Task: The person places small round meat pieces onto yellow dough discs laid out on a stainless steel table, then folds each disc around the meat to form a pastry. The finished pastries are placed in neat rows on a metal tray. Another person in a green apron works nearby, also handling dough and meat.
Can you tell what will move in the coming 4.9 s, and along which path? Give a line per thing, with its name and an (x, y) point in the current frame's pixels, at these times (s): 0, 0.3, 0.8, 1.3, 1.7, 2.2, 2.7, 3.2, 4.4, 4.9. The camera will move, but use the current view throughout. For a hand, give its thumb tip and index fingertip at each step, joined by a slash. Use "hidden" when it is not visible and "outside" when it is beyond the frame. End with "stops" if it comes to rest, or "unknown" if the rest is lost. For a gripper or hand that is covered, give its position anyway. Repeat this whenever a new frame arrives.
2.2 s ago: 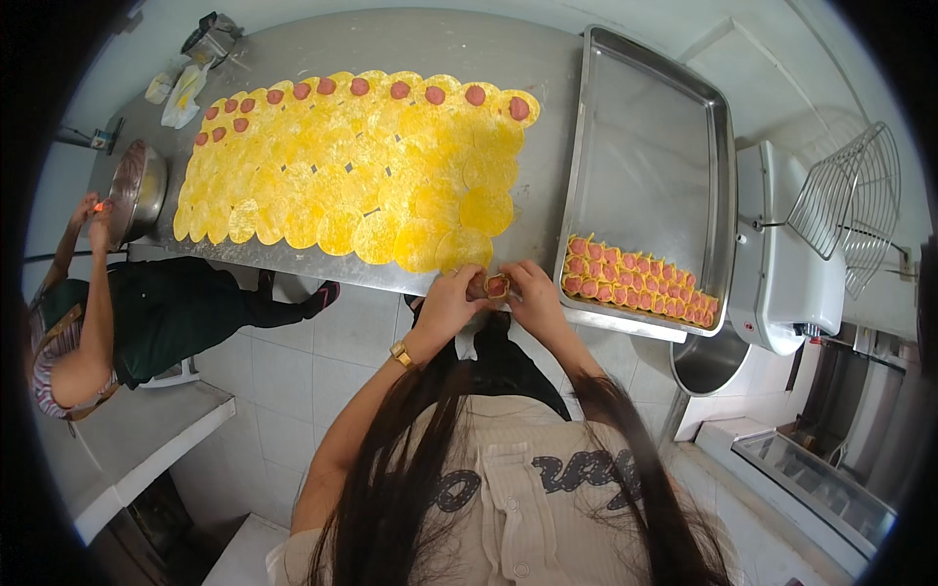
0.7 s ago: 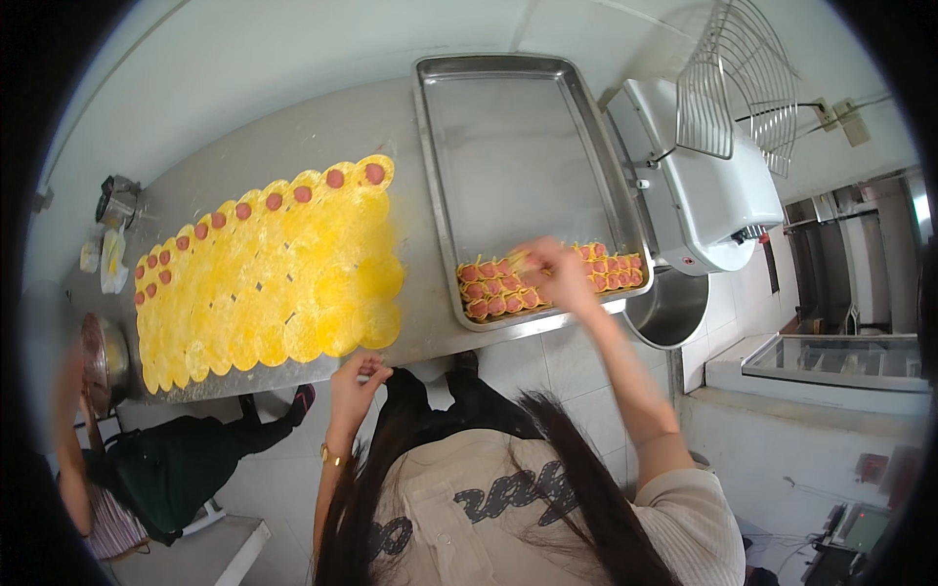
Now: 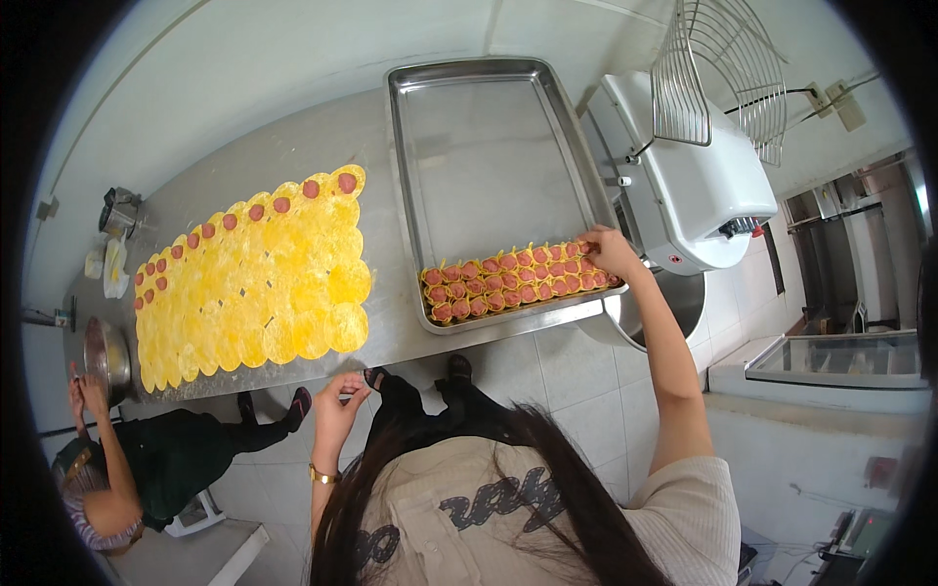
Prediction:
yellow dough wrapper with meat filling: (347, 182) (347, 182) (347, 182) (347, 182) (347, 182) (355, 183) (364, 165) (340, 303) (341, 329) (353, 333)
left hand: (365, 392)/(359, 380) (375, 393)/(367, 384) (360, 391)/(355, 383) (344, 378)/(343, 368) (337, 381)/(330, 369) (308, 389)/(303, 381) (313, 342)/(315, 334) (339, 316)/(345, 306) (358, 333)/(351, 333) (364, 345)/(356, 333)
right hand: (590, 256)/(577, 242) (591, 254)/(576, 243) (580, 245)/(562, 234) (578, 252)/(562, 240) (581, 220)/(570, 209) (377, 180)/(381, 178) (384, 157)/(385, 159) (376, 289)/(371, 287) (369, 326)/(369, 311) (387, 330)/(378, 315)

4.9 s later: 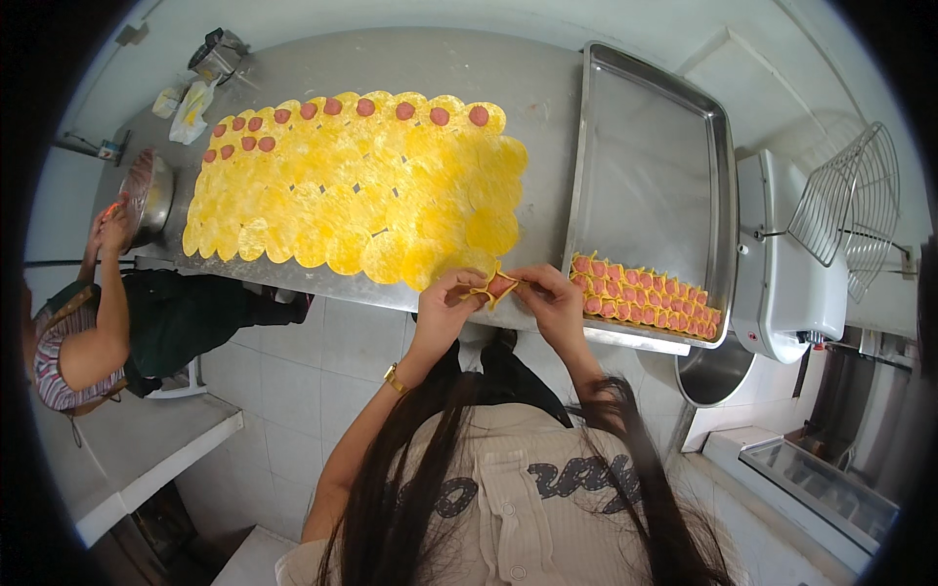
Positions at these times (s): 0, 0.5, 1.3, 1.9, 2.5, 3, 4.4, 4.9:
yellow dough wrapper with meat filling: (497, 289) (499, 293) (504, 299) (506, 292) (506, 292) (498, 294) (716, 295) (619, 234)
left hand: (485, 299)/(481, 284) (489, 306)/(482, 292) (504, 311)/(492, 292) (511, 310)/(496, 293) (500, 305)/(494, 287) (494, 301)/(491, 286) (474, 339)/(474, 330) (459, 335)/(456, 326)
right hand: (515, 294)/(512, 276) (511, 301)/(506, 274) (522, 299)/(511, 285) (516, 297)/(512, 286) (516, 301)/(510, 284) (507, 305)/(497, 289) (700, 294)/(696, 280) (601, 230)/(595, 217)

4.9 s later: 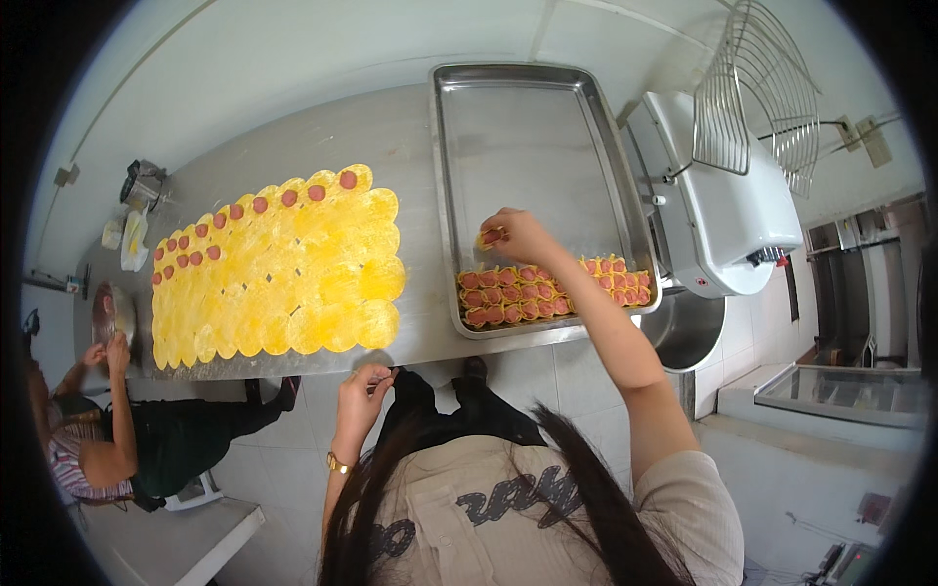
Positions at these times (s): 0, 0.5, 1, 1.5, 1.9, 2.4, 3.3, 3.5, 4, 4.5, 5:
yellow dough wrapper with meat filling: (487, 239) (466, 260) (464, 265) stops
yellow dough wrapper with meat filling: (349, 180) (349, 180) (349, 180) (349, 180) (349, 180) (374, 165) (386, 332) (377, 325) (366, 324) (379, 332) (406, 343)
left hand: (389, 382)/(383, 374) (379, 385)/(374, 378) (381, 383)/(375, 375) (369, 384)/(363, 374) (328, 387)/(321, 378) (326, 351)/(326, 344) (378, 346)/(378, 327) (377, 340)/(373, 318) (363, 332)/(360, 328) (387, 351)/(376, 345) (407, 357)/(403, 347)
right hand: (493, 241)/(483, 230) (482, 261)/(470, 252) (485, 264)/(471, 256) (493, 263)/(480, 259) (393, 177)/(394, 167) (398, 159)/(400, 155) (413, 327)/(406, 315) (406, 329)/(397, 311) (391, 312)/(387, 296) (406, 335)/(402, 318) (425, 349)/(415, 326)

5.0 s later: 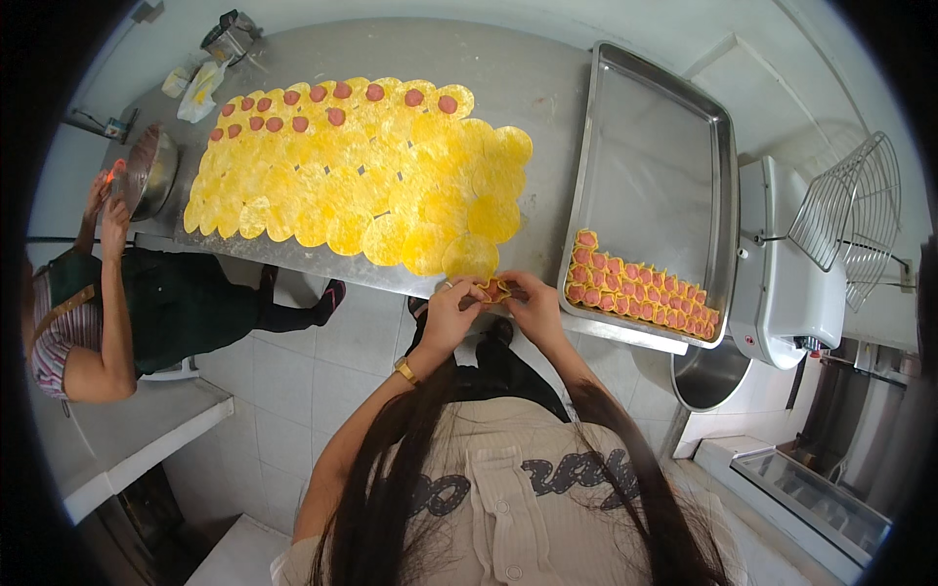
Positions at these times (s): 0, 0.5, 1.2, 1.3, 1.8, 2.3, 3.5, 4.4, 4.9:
yellow dough wrapper with meat filling: (495, 290) (496, 295) (491, 295) (497, 295) (496, 294) (500, 296) (512, 288) (554, 259) (623, 287)
left hand: (482, 303)/(482, 292) (496, 310)/(492, 289) (490, 310)/(485, 290) (489, 308)/(483, 292) (483, 300)/(481, 280) (493, 304)/(486, 286) (504, 300)/(505, 284) (532, 252)/(550, 253) (590, 272)/(606, 265)
right hand: (502, 302)/(501, 275) (514, 304)/(506, 283) (504, 301)/(494, 283) (511, 296)/(503, 282) (514, 303)/(506, 286) (519, 299)/(509, 280) (518, 304)/(521, 280) (550, 282)/(552, 250) (621, 295)/(620, 269)

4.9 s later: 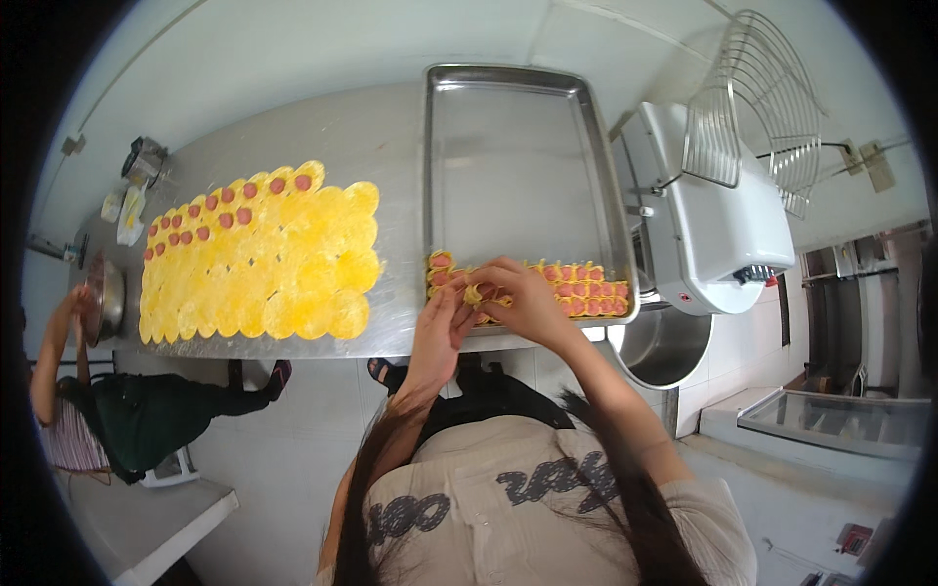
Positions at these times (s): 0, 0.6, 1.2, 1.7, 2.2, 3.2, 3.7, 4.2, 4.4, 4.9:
yellow dough wrapper with meat filling: (478, 294) (604, 267) (607, 273) (607, 271) (607, 271) (608, 271) hidden hidden hidden hidden
left hand: (445, 291)/(466, 279) (390, 322)/(406, 316) (405, 318)/(422, 316) (400, 321)/(417, 317) unknown
right hand: (487, 303)/(474, 278) (608, 270)/(598, 260) (611, 281)/(602, 268) (615, 275)/(605, 265) (610, 273)/(602, 265) (614, 260)/(610, 242) (281, 192)/(275, 191) (182, 204)/(184, 200) (186, 206)/(188, 202) (178, 199)/(180, 198)

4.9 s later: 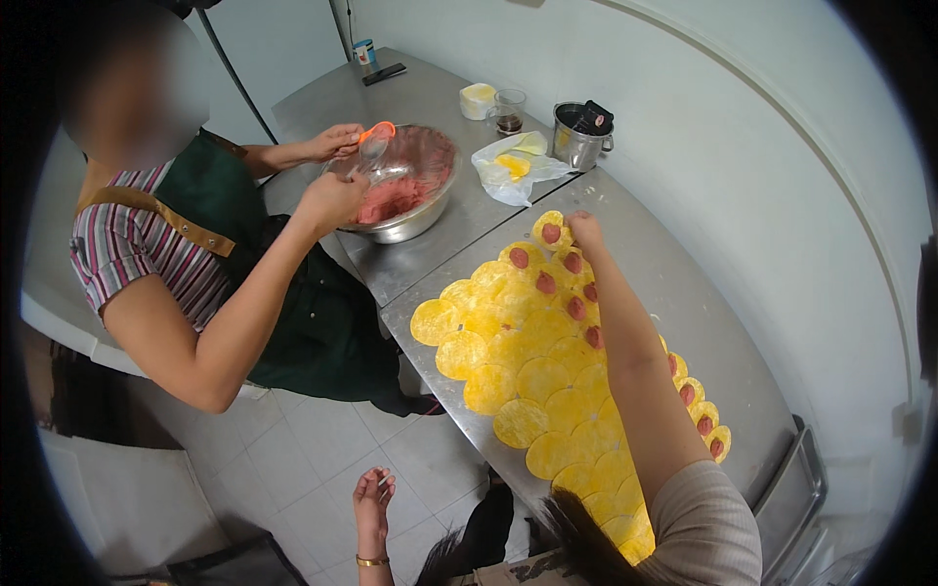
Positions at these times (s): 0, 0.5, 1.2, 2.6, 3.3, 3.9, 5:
yellow dough wrapper with meat filling: (551, 231) (613, 236) (681, 579) outside outside (658, 585) hidden
left hand: (372, 472)/(379, 471) (435, 447)/(444, 440) (652, 544)/(654, 538) (667, 566)/(657, 556) (664, 569)/(660, 562) (654, 563)/(658, 552) (657, 564)/(657, 559)
right hand: (566, 220)/(566, 220) (627, 232)/(614, 228) (674, 564)/(672, 550) (668, 567)/(674, 555) (667, 561)/(681, 538) (659, 556)/(667, 542) (655, 553)/(662, 542)

